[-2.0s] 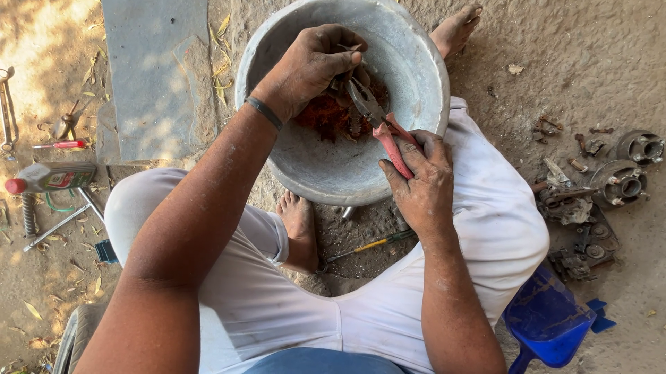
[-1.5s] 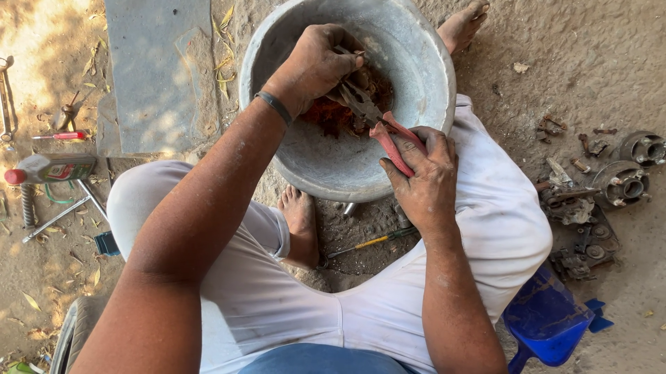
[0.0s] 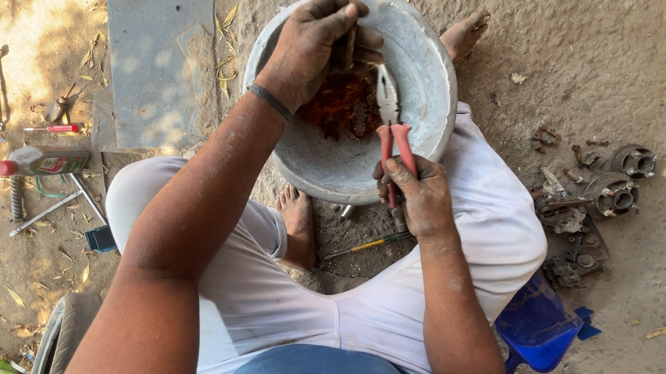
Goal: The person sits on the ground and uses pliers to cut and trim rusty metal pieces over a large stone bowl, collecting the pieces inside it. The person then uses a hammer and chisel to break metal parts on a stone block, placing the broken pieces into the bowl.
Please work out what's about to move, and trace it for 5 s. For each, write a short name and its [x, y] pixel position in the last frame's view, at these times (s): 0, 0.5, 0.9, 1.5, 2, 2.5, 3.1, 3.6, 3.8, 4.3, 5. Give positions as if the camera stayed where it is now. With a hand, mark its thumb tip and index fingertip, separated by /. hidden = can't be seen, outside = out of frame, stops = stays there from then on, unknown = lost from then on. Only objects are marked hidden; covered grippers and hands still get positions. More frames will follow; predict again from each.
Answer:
rusty metal piece with a thin strip: [349, 44] [345, 43] [358, 55] [356, 69] [362, 79] [349, 68] [360, 82] [360, 87] [355, 82] [357, 83] [359, 86]
left hand: [347, 10]/[362, 12] [339, 5]/[355, 7] [358, 19]/[368, 25] [366, 39]/[371, 45] [383, 56]/[381, 54] [364, 35]/[373, 36] [373, 63]/[372, 60] [378, 62]/[375, 62] [374, 49]/[376, 51] [373, 58]/[374, 59] [372, 63]/[371, 67]
right hand: [390, 162]/[382, 169] [388, 162]/[389, 156] [386, 161]/[400, 133] [382, 165]/[399, 137] [376, 163]/[388, 167] [384, 159]/[396, 151] [381, 167]/[394, 140] [389, 159]/[400, 138] [392, 162]/[403, 139] [386, 165]/[399, 134] [385, 167]/[394, 143]

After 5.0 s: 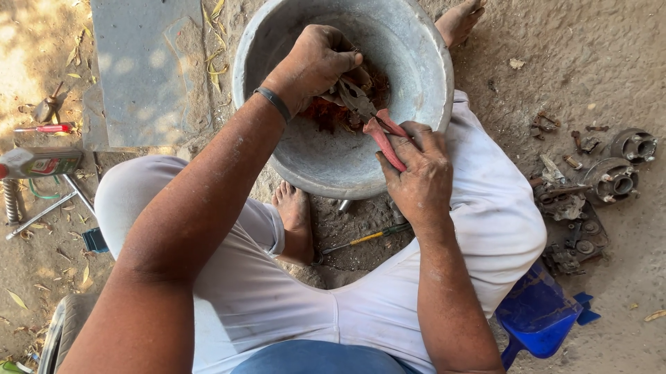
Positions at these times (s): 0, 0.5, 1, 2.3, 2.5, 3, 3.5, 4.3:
red-handled pliers: [374, 119] [376, 115] [396, 109] [394, 108] stops
rusty metal piece with a thin strip: [349, 77] [343, 52] [340, 25] [349, 52] [352, 55] [355, 59] [347, 50] [355, 50]
left hand: [361, 53]/[360, 57] [351, 20]/[362, 32] outside [356, 28]/[359, 23] [361, 31]/[363, 25] [363, 36]/[367, 28] [354, 29]/[353, 27] [354, 30]/[361, 27]
right hand: [377, 160]/[386, 135] [372, 158]/[376, 146] [388, 149]/[389, 138] [387, 157]/[398, 122] [386, 157]/[396, 124] [390, 153]/[398, 140] [387, 151]/[397, 124] [387, 150]/[398, 147]

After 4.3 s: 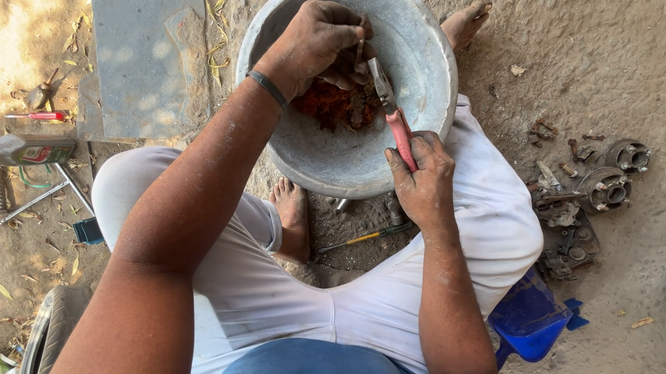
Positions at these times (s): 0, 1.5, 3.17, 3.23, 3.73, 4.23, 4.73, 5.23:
red-handled pliers: [392, 112] [399, 113] [444, 99] [444, 104] [484, 100] [514, 105] [531, 102] [520, 100]
large grey bowl: [347, 96] [347, 96] [347, 96] [347, 96] [389, 102] [395, 50] outside [539, 72]
rusty metal piece with a thin strip: [359, 50] [340, 45] hidden hidden hidden hidden hidden hidden
left hand: [359, 30]/[366, 27] [336, 14]/[348, 20] unknown
right hand: [387, 152]/[398, 149] [393, 153]/[403, 146] [442, 110]/[428, 121] [446, 110]/[431, 123] [471, 117]/[453, 124] [505, 121]/[484, 126] [522, 115]/[507, 121] [509, 114]/[496, 122]

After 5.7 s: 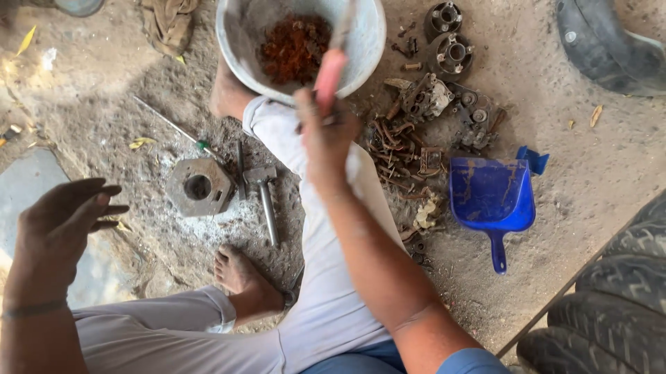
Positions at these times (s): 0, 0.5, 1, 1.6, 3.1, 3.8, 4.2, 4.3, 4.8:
red-handled pliers: [334, 60] [373, 199] [362, 218] [378, 210] hidden hidden hidden hidden hidden
small rusty metal plate part: hidden hidden hidden hidden [235, 176] [190, 192] [203, 177] [203, 176] [207, 173]
steel-handled hammer: [265, 199] [265, 199] [265, 199] [265, 199] [265, 199] [265, 199] [261, 206] [261, 206] [206, 160]
left hand: [102, 199]/[104, 185] [106, 295]/[101, 269] [113, 306]/[104, 287] [119, 305]/[108, 285] [190, 228]/[166, 198] [188, 181]/[180, 178] [209, 182]/[195, 183] [211, 181]/[199, 183] [217, 179]/[206, 183]
right hand: [301, 91]/[306, 111] [367, 215]/[376, 211] [382, 225]/[388, 219] [381, 221]/[386, 193] [219, 189]/[217, 175] [232, 203]/[244, 194] [244, 214]/[265, 201] [244, 210]/[263, 203] [191, 167]/[208, 179]

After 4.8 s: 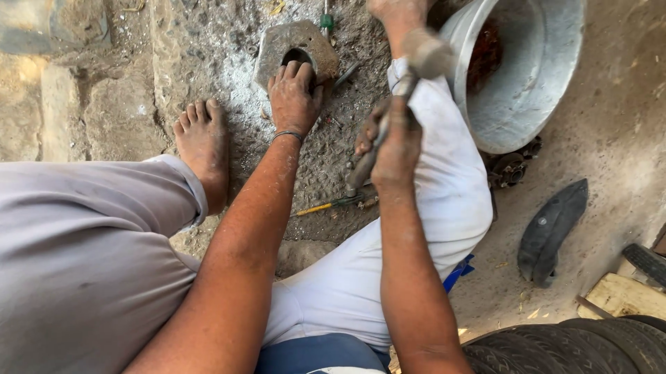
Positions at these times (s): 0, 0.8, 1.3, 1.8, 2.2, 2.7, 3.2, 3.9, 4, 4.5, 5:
steel-handled hammer: [400, 102] [452, 128] [552, 121] [407, 104] [403, 118] [399, 110] [350, 105] [354, 105] [384, 97] [350, 112] [422, 119]
left hand: [323, 81]/[312, 72] [324, 82]/[311, 68] [323, 80]/[312, 70] [321, 82]/[316, 69] [334, 71]/[325, 59] [325, 86]/[316, 78] [329, 82]/[316, 77] [327, 82]/[315, 77] [325, 84]/[314, 76] [322, 89]/[313, 75] [325, 94]/[315, 86]
right hand: [392, 98]/[373, 113] [398, 78]/[388, 90] [483, 80]/[468, 103] [373, 106]/[375, 121] [369, 126]/[378, 134] [368, 117]/[376, 125] [334, 118]/[342, 124] [332, 116]/[344, 124] [356, 104]/[366, 115] [330, 113]/[338, 124] [387, 102]/[375, 127]

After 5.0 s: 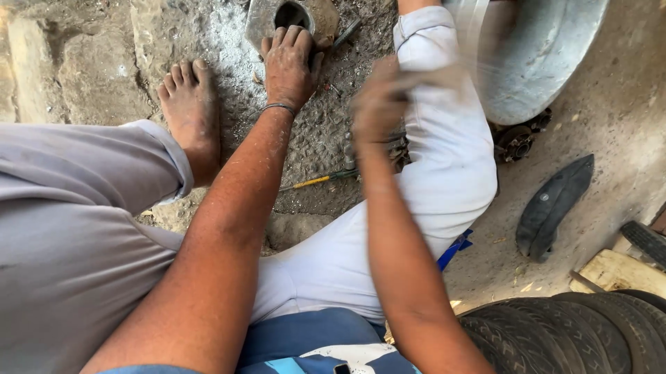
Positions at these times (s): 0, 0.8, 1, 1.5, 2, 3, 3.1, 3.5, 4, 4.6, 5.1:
steel-handled hammer: [427, 79] [348, 79] [429, 56] [355, 69] [349, 82] [367, 75] [383, 71] [364, 81] [355, 71] [381, 62] [361, 71]
right hand: [388, 58]/[374, 88] [327, 80]/[342, 92] [393, 53]/[395, 74] [331, 87]/[346, 95] [342, 84]/[343, 97] [338, 86]/[348, 96] [344, 81]/[351, 92] [335, 88]/[344, 98] [331, 80]/[342, 92] [352, 72]/[363, 81] [335, 85]/[345, 94]

